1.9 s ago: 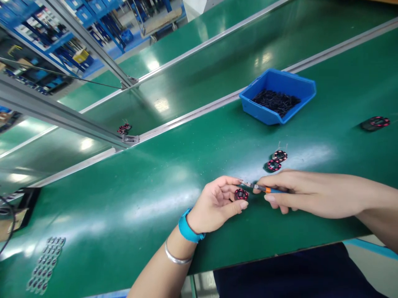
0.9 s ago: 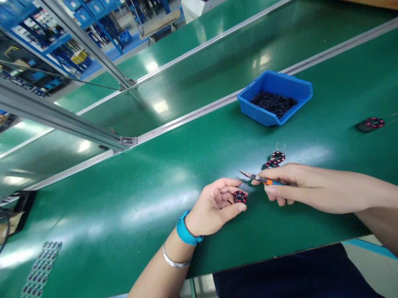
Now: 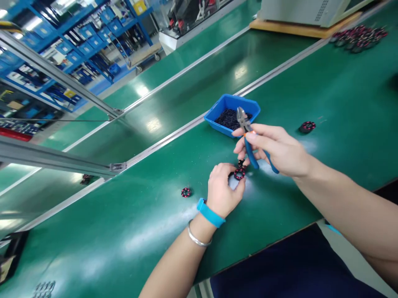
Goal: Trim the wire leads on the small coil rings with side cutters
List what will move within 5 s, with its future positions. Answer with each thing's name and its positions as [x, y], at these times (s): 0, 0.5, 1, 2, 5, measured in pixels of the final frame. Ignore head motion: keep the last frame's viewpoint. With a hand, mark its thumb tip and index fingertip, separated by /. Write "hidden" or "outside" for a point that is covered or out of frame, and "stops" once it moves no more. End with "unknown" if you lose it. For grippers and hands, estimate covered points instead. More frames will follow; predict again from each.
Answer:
blue-handled side cutters: [249, 136] [222, 176] [220, 176] [225, 168] [238, 185]
red and black coil ring: [239, 174] [210, 193] [214, 198] [211, 201] [212, 212]
left hand: [244, 181]/[239, 175] [225, 200]/[211, 193] [229, 205]/[217, 199] [230, 210]/[214, 200] [228, 223]/[221, 202]
right hand: [238, 137]/[235, 137] [215, 194]/[215, 182] [212, 189]/[212, 178] [217, 184]/[218, 179] [237, 202]/[243, 202]

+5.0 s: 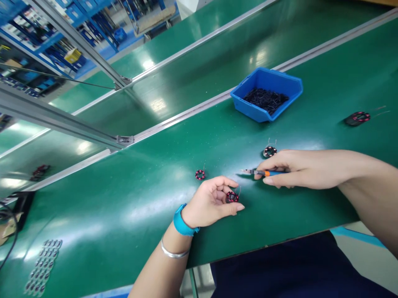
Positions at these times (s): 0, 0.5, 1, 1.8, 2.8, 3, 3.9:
blue-handled side cutters: [265, 173] [259, 184] [258, 184] [323, 99] [261, 137] [252, 157] [252, 153]
red and black coil ring: [232, 197] [232, 196] [232, 195] hidden [208, 171] stops
black and copper coil ring: [269, 151] [269, 151] [269, 151] [269, 151] [247, 185] [247, 183] [245, 181]
left hand: [249, 211]/[238, 189] [250, 210]/[238, 188] [250, 210]/[238, 190] [234, 182]/[230, 170] [260, 198]/[247, 182] [259, 197]/[245, 180] [258, 192]/[242, 179]
right hand: [263, 190]/[267, 191] [257, 193]/[266, 194] [256, 193]/[268, 198] [301, 101]/[296, 104] [247, 157]/[249, 149] [245, 177]/[243, 165] [245, 168]/[245, 159]

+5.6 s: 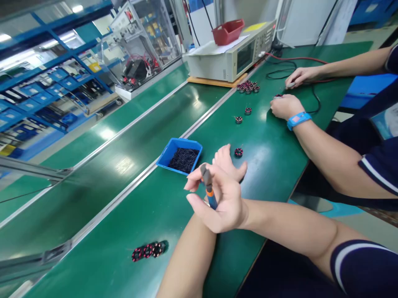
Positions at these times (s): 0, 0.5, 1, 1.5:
blue-handled side cutters: [210, 190] [194, 197] [192, 184] [185, 225]
red and black coil ring: [239, 152] [239, 152] [219, 193] [191, 251]
right hand: [188, 197]/[184, 186] [179, 202]/[176, 211] [179, 205]/[180, 190] [183, 248]/[182, 236]

